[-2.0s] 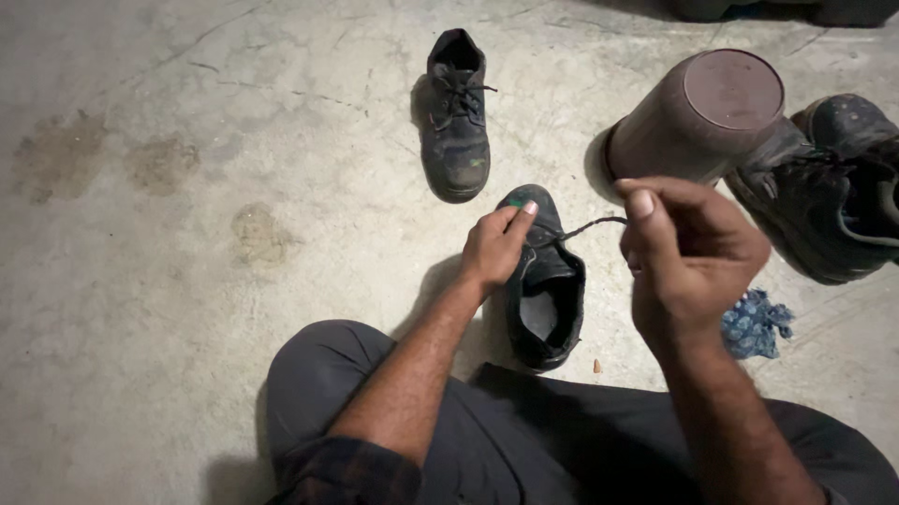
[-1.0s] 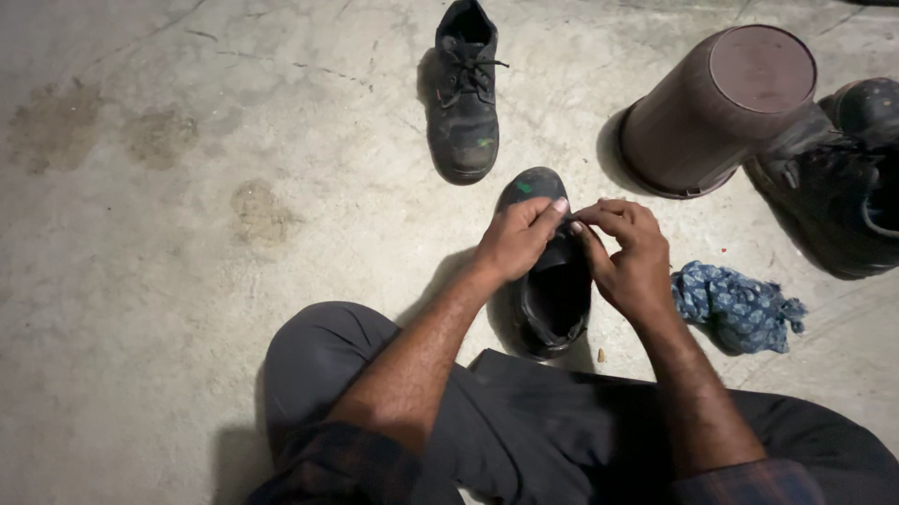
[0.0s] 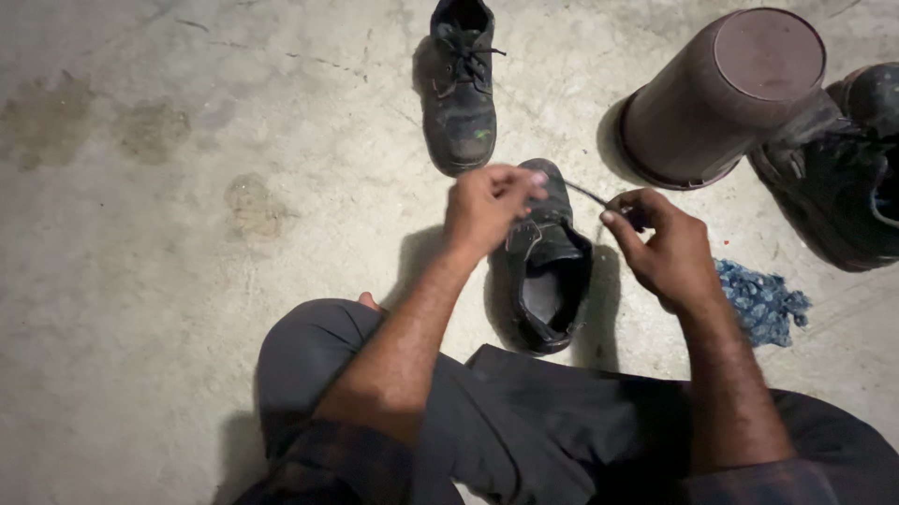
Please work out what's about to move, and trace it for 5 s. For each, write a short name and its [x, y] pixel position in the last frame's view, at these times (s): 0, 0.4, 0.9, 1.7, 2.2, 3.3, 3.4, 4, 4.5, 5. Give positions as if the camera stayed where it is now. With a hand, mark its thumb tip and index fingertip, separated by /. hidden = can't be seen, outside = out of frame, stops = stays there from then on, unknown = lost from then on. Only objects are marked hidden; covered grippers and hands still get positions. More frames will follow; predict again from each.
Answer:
black shoelace: [596, 199] [617, 204] [638, 198] [581, 225] hidden [594, 220] [614, 213] [599, 195] [591, 212] [584, 219]
left hand: [538, 179]/[536, 184] [521, 170]/[517, 181] [511, 168]/[507, 175] [559, 206]/[556, 218] [557, 198]/[557, 209] [557, 191]/[559, 203] [560, 192]/[565, 205] [563, 202]/[563, 195] [562, 202]/[564, 201] [565, 208]/[569, 203]
right hand: [608, 222]/[623, 212] [692, 169]/[654, 215] [687, 188]/[712, 231] [641, 163]/[630, 167] [659, 196]/[622, 219] [611, 184]/[605, 185] [589, 207]/[590, 181] [610, 204]/[612, 189] [600, 214]/[604, 187] [584, 215]/[584, 192]

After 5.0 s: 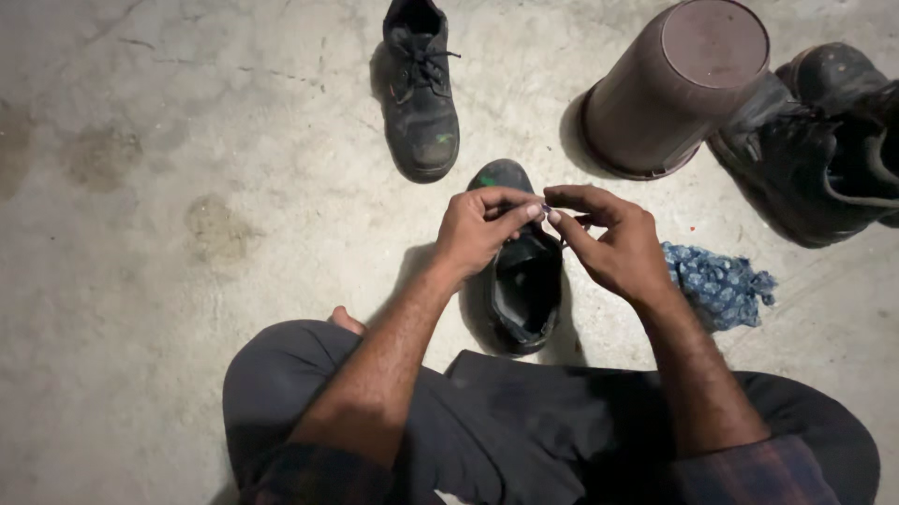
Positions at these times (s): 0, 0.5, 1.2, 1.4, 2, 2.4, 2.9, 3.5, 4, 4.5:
black shoelace: [555, 219] [553, 204] [552, 206] [554, 201] [559, 210] [553, 207] [550, 209] [555, 200] [561, 199] [634, 194]
left hand: [535, 208]/[539, 202] [531, 205]/[532, 196] [529, 197]/[530, 198] [533, 207]/[535, 191] [535, 214]/[535, 205] [530, 203]/[529, 207] [529, 194]/[520, 223] [529, 194]/[539, 221] [560, 219]/[522, 233] [528, 232]/[525, 218]
right hand: [554, 215]/[552, 191] [560, 210]/[558, 197] [562, 212]/[555, 199] [561, 211]/[555, 193] [554, 214]/[561, 204] [562, 214]/[555, 198] [558, 213]/[546, 199] [566, 202]/[569, 193] [572, 205]/[573, 195] [566, 206]/[567, 208]

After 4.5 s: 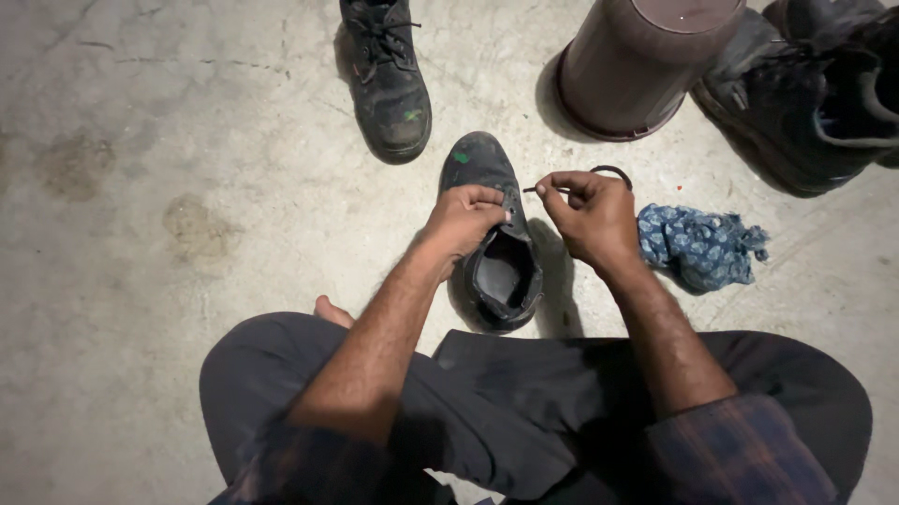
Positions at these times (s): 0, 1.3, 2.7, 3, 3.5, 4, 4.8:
right hand: [540, 187]/[542, 188] [524, 208]/[528, 196] [526, 204]/[526, 198] [525, 204]/[526, 198] [531, 211]/[531, 197] [530, 200]/[531, 198] [535, 209]/[544, 183]

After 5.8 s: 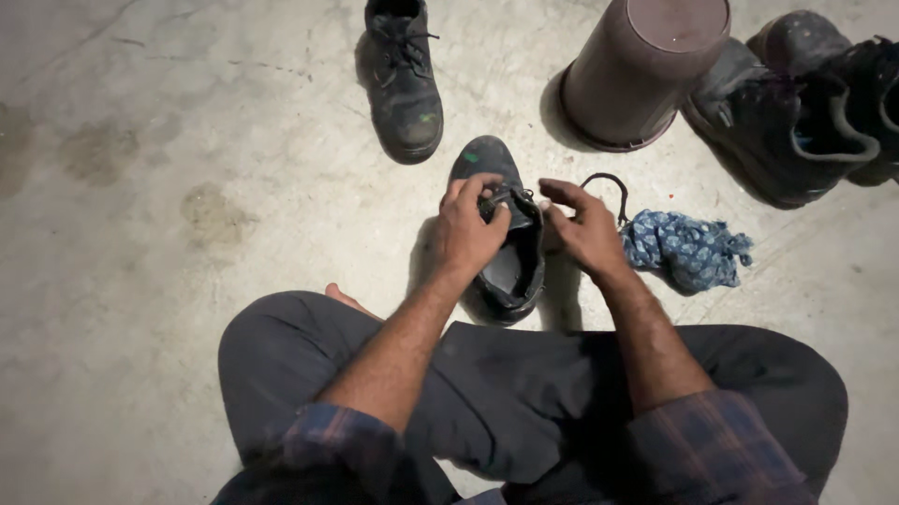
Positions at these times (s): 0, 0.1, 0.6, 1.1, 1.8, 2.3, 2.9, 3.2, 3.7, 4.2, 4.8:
black shoelace: [604, 177] [599, 176] [559, 190] [562, 188] [566, 186] [559, 164] [566, 154] [608, 136] [612, 145] [622, 146] [613, 201]
left hand: [503, 207]/[498, 181] [505, 205]/[500, 179] [520, 188]/[518, 149] [537, 189]/[539, 181] [548, 188]/[552, 180] [478, 124]/[480, 115] [401, 112]/[401, 113] [470, 139]/[459, 109] [547, 217]/[561, 204] [523, 181]/[521, 191] [508, 162]/[505, 197]
right hand: [544, 207]/[540, 183] [536, 209]/[530, 193] [567, 193]/[559, 186] [566, 187]/[566, 176] [576, 184]/[572, 174] [594, 170]/[576, 192] [639, 151]/[641, 195] [667, 129]/[665, 164] [671, 133]/[668, 161] [693, 154]/[681, 173] [648, 175]/[661, 184]

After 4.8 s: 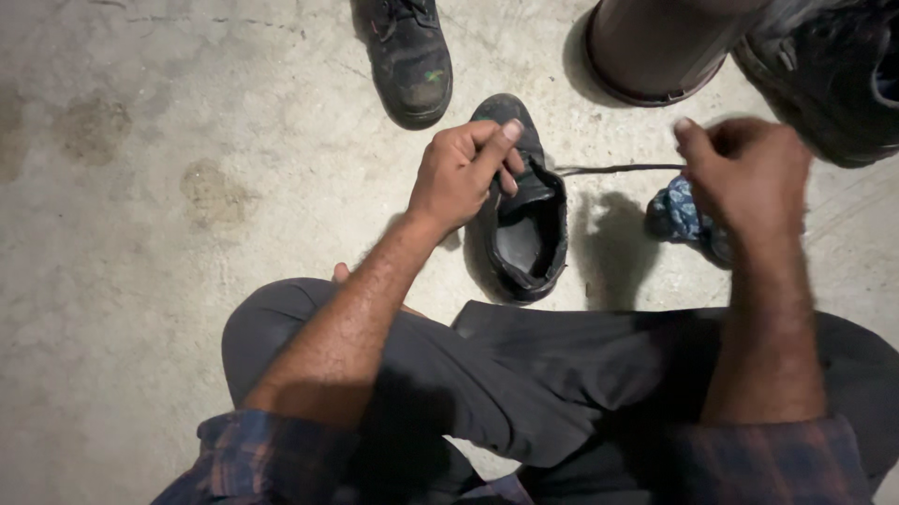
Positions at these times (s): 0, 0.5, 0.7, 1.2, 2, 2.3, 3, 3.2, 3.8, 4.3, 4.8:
black shoelace: [639, 168] [675, 163] [679, 163] [677, 161] [600, 220] [594, 220] [593, 218] [597, 222] [588, 234] [661, 165] [660, 165]
left hand: [514, 128]/[513, 169] [527, 137]/[519, 181] [529, 138]/[520, 181] [526, 138]/[520, 181] [546, 167]/[551, 153] [540, 150]/[529, 150] [552, 149]/[542, 146] [562, 182]/[524, 162] [531, 183]/[497, 123] [528, 178]/[512, 144] [529, 182]/[514, 145]
right hand: [682, 135]/[698, 144] [539, 171]/[537, 151] [541, 170]/[548, 152] [540, 167]/[543, 151] [566, 158]/[564, 153] [557, 150]/[555, 150] [574, 135]/[572, 134] [589, 121]/[589, 119] [568, 149]/[567, 148] [554, 162]/[559, 160] [551, 162]/[555, 155]

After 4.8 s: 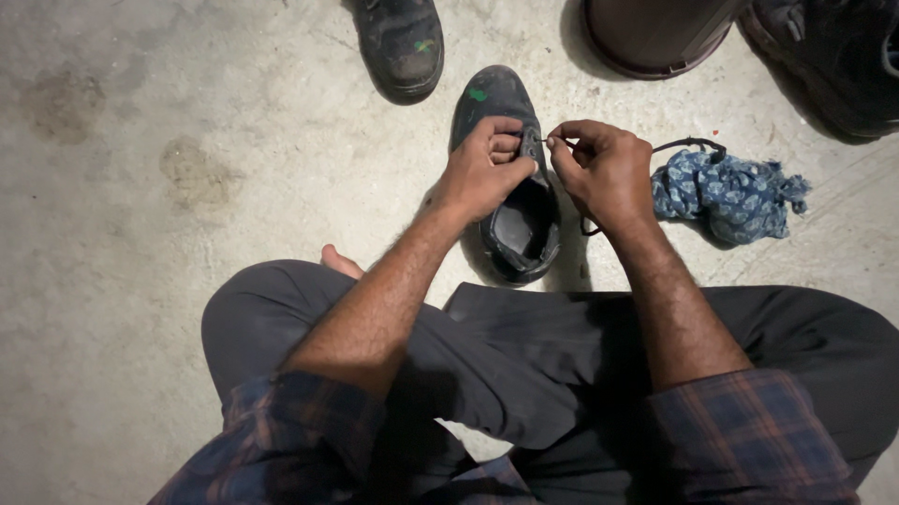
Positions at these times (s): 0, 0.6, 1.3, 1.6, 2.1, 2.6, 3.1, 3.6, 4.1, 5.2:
left hand: [530, 163]/[515, 126] [531, 163]/[519, 126] [528, 153]/[528, 124] [523, 152]/[518, 131] [527, 145]/[524, 134] [524, 142]/[521, 137] [525, 149]/[516, 139] stops

